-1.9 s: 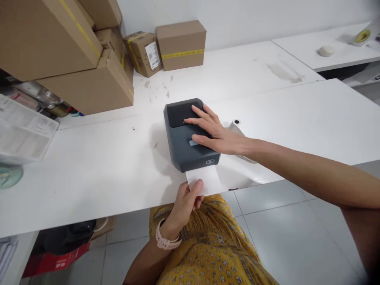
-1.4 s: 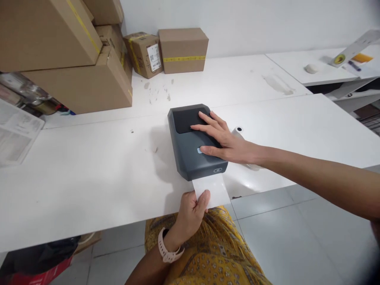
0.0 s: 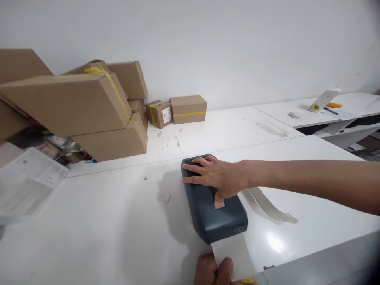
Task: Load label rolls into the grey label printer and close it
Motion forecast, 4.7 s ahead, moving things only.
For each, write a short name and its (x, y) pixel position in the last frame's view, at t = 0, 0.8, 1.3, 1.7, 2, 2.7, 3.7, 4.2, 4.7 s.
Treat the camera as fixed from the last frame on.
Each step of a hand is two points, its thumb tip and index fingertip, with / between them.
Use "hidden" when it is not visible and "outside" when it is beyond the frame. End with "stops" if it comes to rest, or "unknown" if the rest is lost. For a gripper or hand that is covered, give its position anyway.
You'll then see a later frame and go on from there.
grey label printer: (213, 198) (212, 197) (216, 183) (206, 172) (204, 166) stops
wide white label roll: hidden hidden (206, 182) (206, 182) (206, 182) (214, 180) (230, 166) stops
small narrow white label roll: (249, 180) (249, 180) (249, 180) (249, 180) (249, 180) hidden (249, 180) (214, 184) (204, 188)
right hand: (217, 204)/(183, 181) (240, 212)/(233, 187) (240, 145)/(227, 130) (216, 107)/(208, 111) (229, 130)/(225, 113) (226, 197)/(198, 167) (254, 183)/(242, 172) (217, 193)/(206, 184) (203, 192)/(198, 187)

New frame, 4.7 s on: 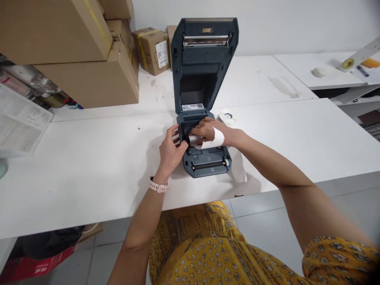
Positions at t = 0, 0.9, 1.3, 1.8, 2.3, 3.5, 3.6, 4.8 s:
grey label printer: (199, 115) (198, 119) (198, 119) (198, 118) (203, 119) (207, 135) stops
left hand: (185, 142)/(180, 126) (190, 141)/(179, 124) (192, 140)/(180, 125) (193, 140)/(180, 124) (202, 148)/(196, 129) (202, 157)/(181, 136) (203, 159)/(182, 139) (210, 184)/(210, 200)
right hand: (196, 143)/(192, 139) (205, 173)/(199, 160) (206, 175)/(201, 161) (208, 178)/(202, 164) outside (229, 162)/(212, 149) (230, 162)/(214, 151) (212, 164)/(209, 150)

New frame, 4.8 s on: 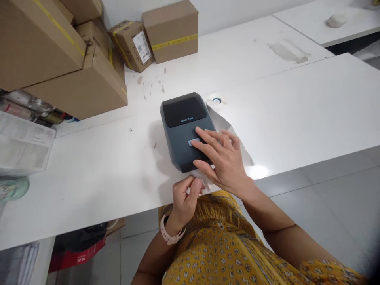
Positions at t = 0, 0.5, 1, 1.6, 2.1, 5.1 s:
grey label printer: (187, 131) (187, 130) (189, 127) (181, 110) (182, 105) (180, 108)
small narrow white label roll: (188, 135) (188, 135) (188, 135) (188, 135) (188, 133) (231, 125)
left hand: (199, 178)/(201, 193) (181, 169)/(167, 150) (149, 149)/(155, 128) (180, 137)/(166, 121) (178, 133)/(163, 115) (172, 136)/(160, 112)
right hand: (194, 158)/(191, 144) (200, 157)/(194, 145) (218, 144)/(211, 99) outside (187, 129)/(183, 134) (196, 173)/(183, 150)

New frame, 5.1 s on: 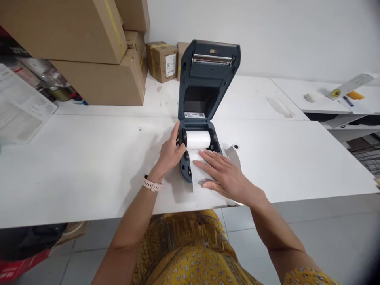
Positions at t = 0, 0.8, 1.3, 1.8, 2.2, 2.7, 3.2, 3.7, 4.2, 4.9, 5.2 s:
grey label printer: (199, 123) (199, 122) (202, 124) (205, 126) (207, 144) (204, 144) (209, 146) (208, 146) (206, 144) stops
left hand: (184, 144)/(179, 120) (193, 147)/(181, 126) unknown
right hand: (201, 184)/(194, 160) (195, 191)/(193, 165) (220, 174)/(211, 150) (272, 26)/(223, 51) (228, 174)/(211, 154) (225, 176)/(204, 162) (230, 175)/(218, 163) (230, 175)/(214, 164) (205, 170)/(207, 159) (218, 168)/(215, 156) (223, 171)/(230, 150)

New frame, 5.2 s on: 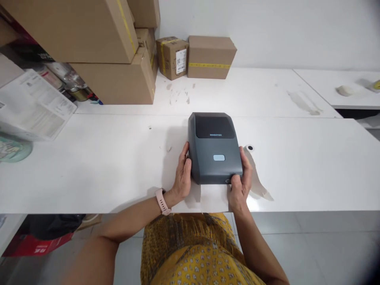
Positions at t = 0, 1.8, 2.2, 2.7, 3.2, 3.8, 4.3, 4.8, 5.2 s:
grey label printer: (215, 147) (217, 122) (218, 120) (216, 119) (216, 123) (218, 122) (214, 127) stops
wide white label roll: (210, 139) (210, 139) (213, 138) (211, 140) (227, 132) (244, 124) stops
small narrow white label roll: (249, 150) (249, 150) (249, 150) (249, 150) (249, 150) (249, 150) (278, 135) (207, 144) (207, 145)
left hand: (188, 158)/(188, 142) (191, 150)/(196, 145) (192, 148)/(197, 145) (191, 147)/(195, 150) stops

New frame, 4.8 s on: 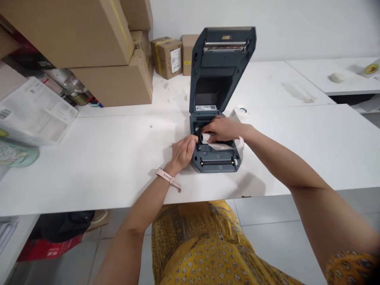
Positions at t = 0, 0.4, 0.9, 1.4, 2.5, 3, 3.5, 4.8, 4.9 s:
grey label printer: (213, 117) (212, 116) (211, 115) (212, 116) (216, 118) (215, 114) (221, 111) (221, 135) (221, 134)
left hand: (193, 140)/(198, 143) (193, 140)/(198, 142) (193, 140)/(198, 143) (193, 140)/(198, 142) (168, 129)/(171, 125) (210, 154)/(207, 146) (224, 183)/(223, 160) (215, 172)/(222, 154) (213, 171)/(221, 155)
right hand: (208, 140)/(203, 136) (207, 142)/(202, 136) (219, 158)/(210, 153) (219, 174)/(209, 164) (217, 176)/(209, 167) (217, 175)/(210, 165) (255, 134)/(254, 118) (239, 164)/(223, 155) (241, 164)/(226, 154)

